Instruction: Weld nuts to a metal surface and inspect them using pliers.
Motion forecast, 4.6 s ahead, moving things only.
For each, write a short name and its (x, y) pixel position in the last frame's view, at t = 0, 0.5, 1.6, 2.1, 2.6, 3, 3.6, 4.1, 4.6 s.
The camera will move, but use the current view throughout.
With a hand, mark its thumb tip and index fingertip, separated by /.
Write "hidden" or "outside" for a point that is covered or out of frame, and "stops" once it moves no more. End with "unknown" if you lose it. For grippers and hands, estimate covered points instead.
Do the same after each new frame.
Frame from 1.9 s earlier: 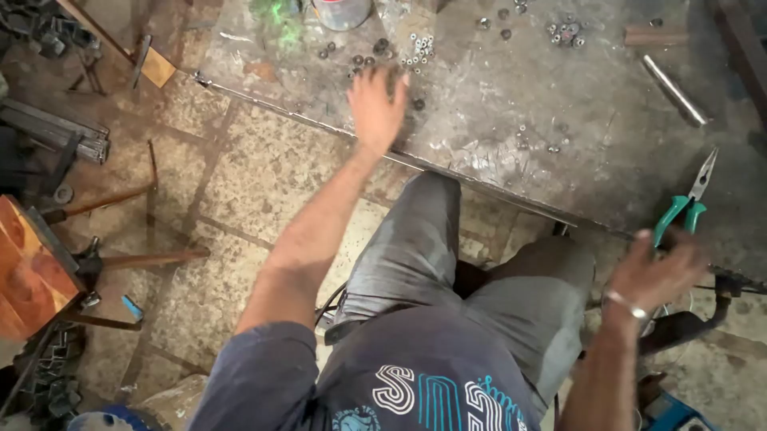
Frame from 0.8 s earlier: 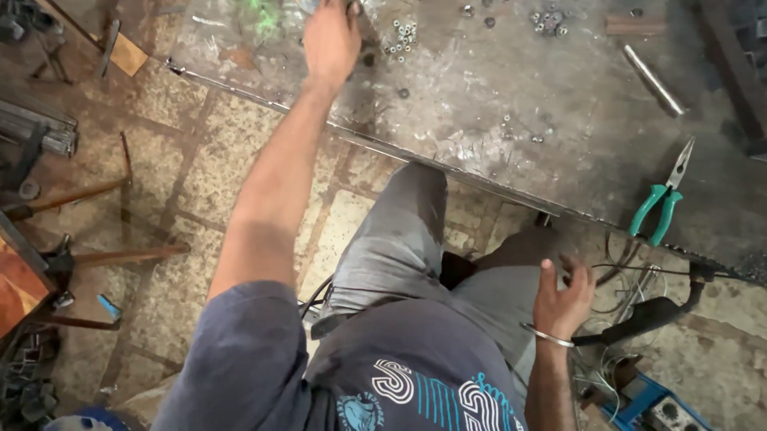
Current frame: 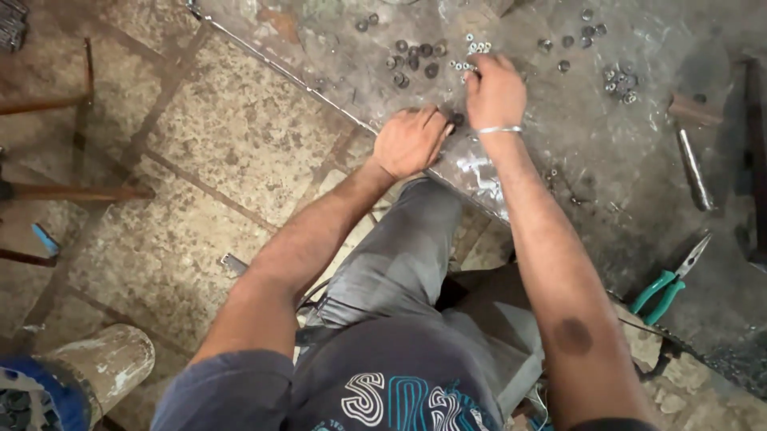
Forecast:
dark metal washer: hidden hidden (502, 160) (518, 172) (533, 184) (546, 194) (562, 203) (577, 203) (592, 204)
small silver hex nut: hidden hidden (541, 307) (527, 325) hidden hidden hidden hidden hidden
left hand: (451, 132)/(440, 123) (450, 125)/(439, 119) (493, 170)/(504, 154) (560, 182)/(557, 178) (586, 181)/(585, 177) (542, 189)/(544, 188) (560, 198)/(562, 197) (579, 197)/(578, 195) (590, 194)/(583, 184)
right hand: (466, 72)/(473, 57) (494, 104)/(500, 101) (542, 312)/(544, 303) (530, 330)/(531, 320) (550, 325)/(549, 317) (575, 222)/(578, 216) (574, 234)/(577, 226) (537, 305)/(547, 304) (539, 313)/(543, 308)

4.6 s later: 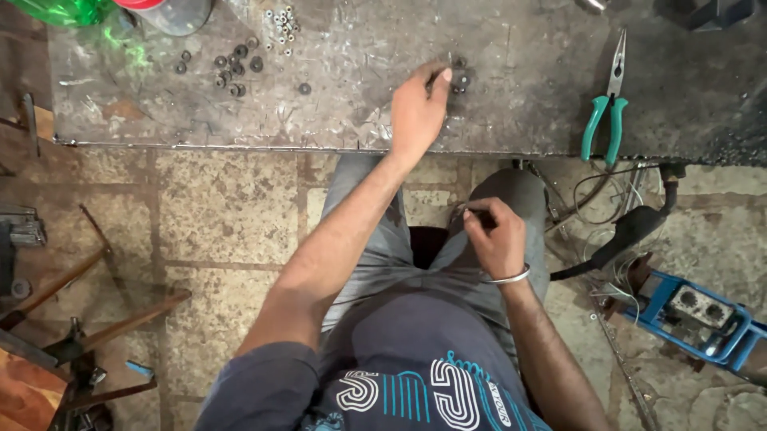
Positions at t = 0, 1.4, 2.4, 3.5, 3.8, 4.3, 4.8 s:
dark metal washer: (460, 78) (463, 94) hidden hidden hidden hidden hidden
left hand: (447, 71)/(442, 64) (462, 104)/(450, 75) (443, 110)/(443, 79) (420, 109)/(420, 92) stops
right hand: (468, 212)/(471, 205) (468, 163)/(467, 154) (442, 96)/(444, 86) (433, 94)/(443, 92) (433, 97)/(442, 91) (434, 91)/(442, 87) (434, 89)/(440, 98)

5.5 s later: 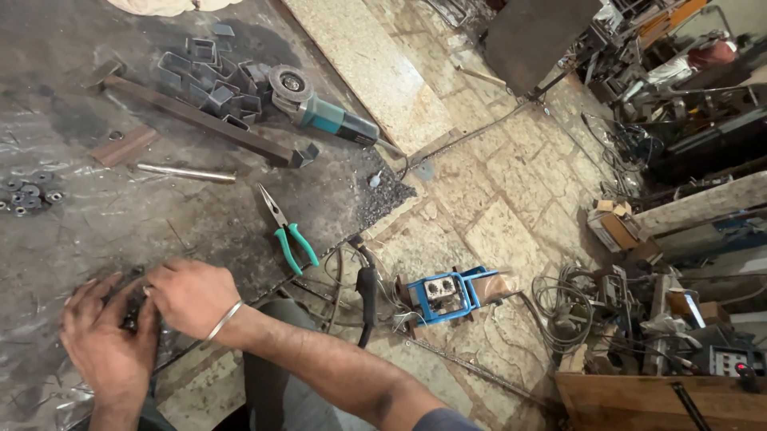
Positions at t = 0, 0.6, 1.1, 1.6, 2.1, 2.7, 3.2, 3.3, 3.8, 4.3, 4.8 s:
black MIG welding torch: (368, 280) (368, 280) (368, 280) (370, 249) (396, 238) (324, 290) (241, 333) stops
left hand: (148, 306)/(134, 290) (163, 298)/(144, 285) (170, 269)/(155, 259) (182, 267)/(163, 258) (212, 328)/(192, 314) (254, 325)/(233, 308) (264, 344)/(231, 320) (260, 343)/(231, 320) (254, 343)/(233, 322) (260, 340)/(237, 325) (263, 336)/(236, 321)
right hand: (149, 292)/(152, 281) (158, 314)/(158, 295) (170, 259)/(182, 245) (370, 271)/(379, 255) (400, 248)/(396, 244) (353, 305)/(347, 285) (280, 343)/(287, 318) stops

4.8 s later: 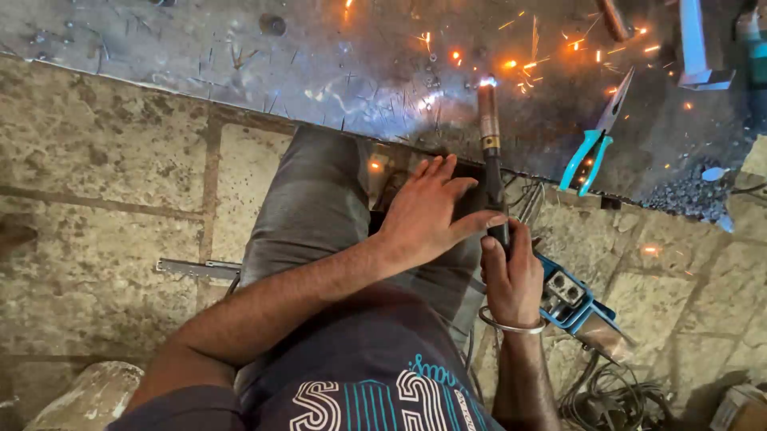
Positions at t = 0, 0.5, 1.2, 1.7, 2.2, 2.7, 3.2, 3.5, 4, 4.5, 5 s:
green-handled needle-nose pliers: (600, 134) (600, 134) (600, 134) (600, 134) (613, 125) (521, 178) (496, 153) (555, 137) (616, 122) (532, 158) (517, 164)
black MIG welding torch: (496, 206) (497, 207) (519, 214) (473, 224) (447, 227) (448, 232) (446, 237) (448, 229) stops
left hand: (496, 224)/(468, 178) (496, 222)/(468, 178) (493, 219)/(465, 175) (491, 247)/(465, 240) (456, 237)/(442, 235) (461, 244)/(438, 246) (457, 245)/(445, 242) (458, 240)/(438, 240) (462, 244)/(447, 243) (460, 242)/(449, 236) (460, 238)/(445, 235)
right hand: (488, 235)/(499, 222) (489, 234)/(498, 223) (509, 242)/(512, 226) (469, 254)/(487, 212) (588, 134)/(617, 139) (503, 198)/(495, 193) (476, 167)/(469, 167) (543, 158)/(549, 163) (606, 145)/(605, 139) (515, 167)/(504, 167) (497, 174)/(492, 174)

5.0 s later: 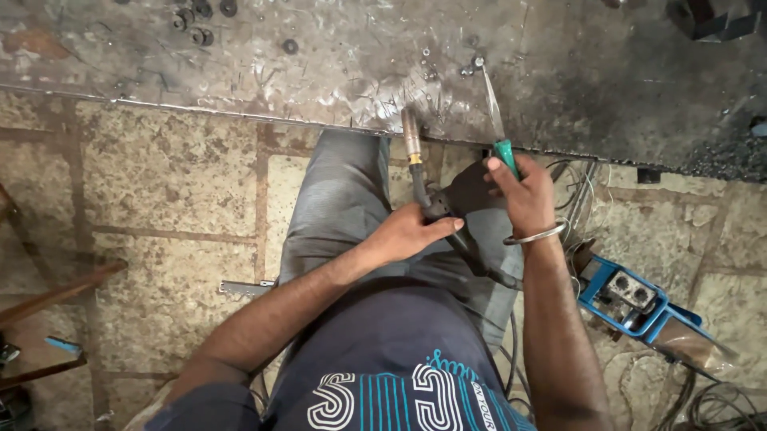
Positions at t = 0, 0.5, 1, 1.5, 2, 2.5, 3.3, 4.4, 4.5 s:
green-handled needle-nose pliers: (502, 144) (579, 99) (571, 93) stops
black MIG welding torch: (436, 208) (443, 207) (476, 192) (484, 195) (480, 188) (477, 187) (479, 186) (562, 213) (576, 231)
left hand: (458, 225)/(446, 225) (464, 223)/(451, 226) (488, 231)/(474, 222) (471, 207)/(449, 173) (469, 199)/(450, 171) (469, 196)/(450, 172) (470, 195)/(449, 171) (463, 193)/(445, 168) (458, 193)/(441, 168)
right hand: (493, 161)/(491, 163) (557, 123)/(583, 122) (481, 239)/(506, 203) (486, 227)/(502, 210) (481, 219)/(498, 207) (480, 217)/(499, 204) (480, 216)/(498, 204) (549, 233)/(545, 226) (563, 245)/(560, 231)

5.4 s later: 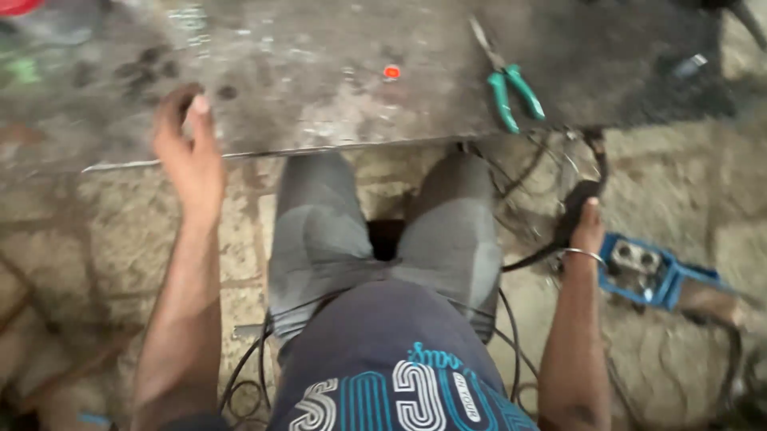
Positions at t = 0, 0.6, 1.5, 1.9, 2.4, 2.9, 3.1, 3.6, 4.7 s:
green-handled needle-nose pliers: (502, 72) (513, 83) (454, 126) (470, 151) (428, 133) (436, 95) (444, 113) (427, 107) (428, 117)
black MIG welding torch: (582, 199) (561, 179) stops
left hand: (200, 99)/(196, 92) (229, 94)/(194, 73) (229, 91)/(198, 73) stops
right hand: (595, 199)/(582, 200) (524, 108)/(528, 117) (461, 154)/(476, 165) (470, 178)/(465, 183) (425, 154)/(423, 163) (432, 126)/(438, 139) (442, 134)/(442, 134) (425, 133)/(427, 141) (428, 143)/(429, 153)

